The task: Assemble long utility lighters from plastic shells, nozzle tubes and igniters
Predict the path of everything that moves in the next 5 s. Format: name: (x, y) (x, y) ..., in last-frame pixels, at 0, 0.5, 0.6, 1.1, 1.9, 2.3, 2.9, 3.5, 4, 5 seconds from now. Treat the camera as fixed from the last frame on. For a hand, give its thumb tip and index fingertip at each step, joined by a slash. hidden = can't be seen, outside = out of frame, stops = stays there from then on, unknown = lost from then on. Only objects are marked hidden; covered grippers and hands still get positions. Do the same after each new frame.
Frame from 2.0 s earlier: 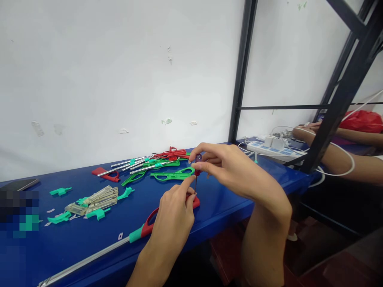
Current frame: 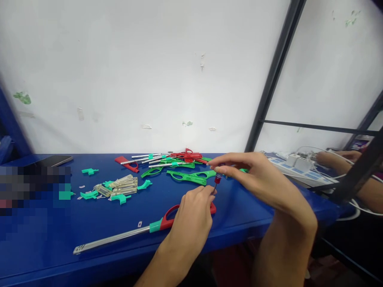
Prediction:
small red-handled screwdriver: (217, 181) (217, 181) (218, 181) (218, 182) (218, 181) (221, 181) (216, 178) (218, 178) (230, 178) (216, 180)
left hand: (210, 195)/(216, 196) (209, 194)/(217, 199) (210, 194)/(217, 198) (210, 195)/(217, 196) (209, 195)/(217, 194) (209, 196)/(217, 189) (210, 197)/(215, 191) (209, 198)/(216, 194) (212, 197)/(217, 197) (215, 203)/(219, 210)
right hand: (215, 168)/(207, 167) (215, 171)/(202, 166) (214, 170)/(208, 171) (213, 175)/(209, 176) (215, 171)/(203, 164) (216, 173)/(214, 169) (207, 162)/(216, 171) (209, 165)/(216, 169) (226, 165)/(237, 169) (265, 180)/(268, 184)

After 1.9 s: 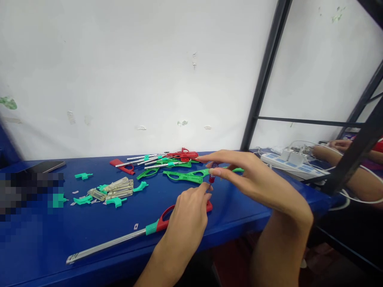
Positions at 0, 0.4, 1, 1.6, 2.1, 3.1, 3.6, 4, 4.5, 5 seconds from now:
small red-handled screwdriver: (211, 180) (214, 180) (210, 177) (212, 177) (225, 175) (212, 178) stops
blue utility lighter: hidden hidden hidden hidden (263, 190) (267, 190) (266, 188) (267, 180) (270, 163) (266, 163)
left hand: (205, 194)/(213, 192) (205, 194)/(213, 188) (206, 196)/(211, 190) (205, 196)/(212, 192) (207, 196)/(213, 195) (210, 201)/(215, 208) (211, 202)/(215, 209) (210, 202)/(214, 210) (211, 201)/(216, 209) (210, 200)/(216, 200)
right hand: (208, 170)/(196, 164) (210, 172)/(208, 167) (201, 161)/(210, 170) (202, 164)/(209, 168) (221, 164)/(232, 167) (260, 176)/(263, 179) (261, 174)/(265, 179) unknown

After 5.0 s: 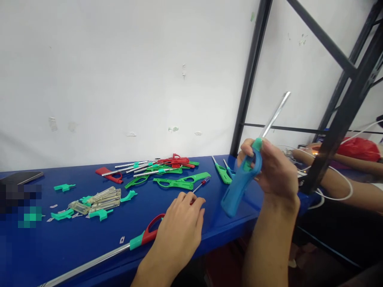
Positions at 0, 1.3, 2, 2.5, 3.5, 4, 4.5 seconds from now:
blue utility lighter: (247, 169) hidden (253, 189) stops
green utility lighter: (223, 174) (223, 174) (223, 174) (222, 175) (214, 178) (219, 189) (219, 191)
left hand: (199, 207)/(206, 206) (201, 207)/(206, 211) (201, 208)/(206, 212) (200, 207)/(205, 213) (201, 207)/(206, 212) (201, 207)/(206, 212) (200, 208)/(208, 195)

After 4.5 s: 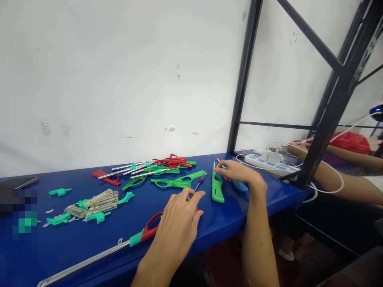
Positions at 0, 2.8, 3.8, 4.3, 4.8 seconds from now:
red lighter shell half: hidden hidden hidden (177, 160) (151, 212)
left hand: (197, 207)/(205, 194) (113, 217)/(119, 211) (113, 179)/(115, 187) (86, 178)/(90, 183) (81, 176)/(88, 170)
right hand: (213, 172)/(216, 173) (234, 161)/(235, 160) (178, 166)/(176, 160) (180, 164)/(179, 160) (175, 218)/(168, 206)

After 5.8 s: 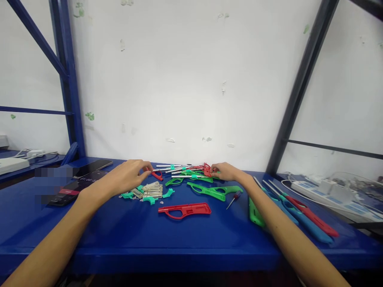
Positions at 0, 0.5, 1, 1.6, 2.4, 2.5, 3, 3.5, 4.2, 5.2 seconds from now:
metal nozzle tube with teal collar: hidden hidden hidden hidden hidden hidden hidden hidden (188, 175) (181, 169)
left hand: (154, 174)/(151, 171) (163, 191)/(160, 190) (169, 192)/(168, 188) (170, 197)/(171, 191) (169, 192)/(169, 187) (168, 190)/(167, 185) (147, 170)/(144, 157) (145, 195)/(142, 192) (161, 185)/(159, 182) (168, 169)/(168, 168)
right hand: (210, 176)/(210, 172) (208, 172)/(208, 169) (204, 180)/(205, 177) (202, 190)/(202, 187) (204, 176)/(203, 173) (206, 178)/(206, 174) (209, 172)/(210, 169) (205, 175)/(205, 172) (196, 178)/(196, 174) (195, 172)/(193, 166)

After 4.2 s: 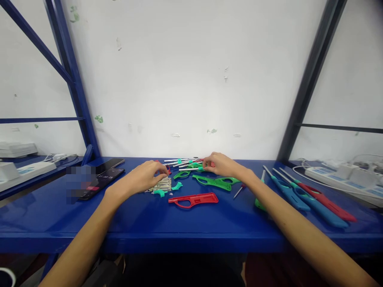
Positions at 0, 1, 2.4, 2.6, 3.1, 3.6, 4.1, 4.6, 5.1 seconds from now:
metal nozzle tube with teal collar: (194, 167) (187, 162) (171, 190) (169, 196) (163, 200) (163, 200) (168, 200) (170, 199) (171, 198)
left hand: (169, 178)/(167, 176) (174, 163)/(174, 162) (164, 190)/(168, 195) (160, 195)/(166, 196) (161, 202)/(158, 197) (171, 197)/(168, 197) stops
right hand: (203, 170)/(202, 166) (201, 165)/(199, 159) (184, 190)/(184, 188) (182, 196)/(181, 195) (178, 199)/(178, 197) (178, 200)/(178, 198) (178, 202)/(177, 200) (177, 208)/(179, 201) (178, 212)/(175, 201)

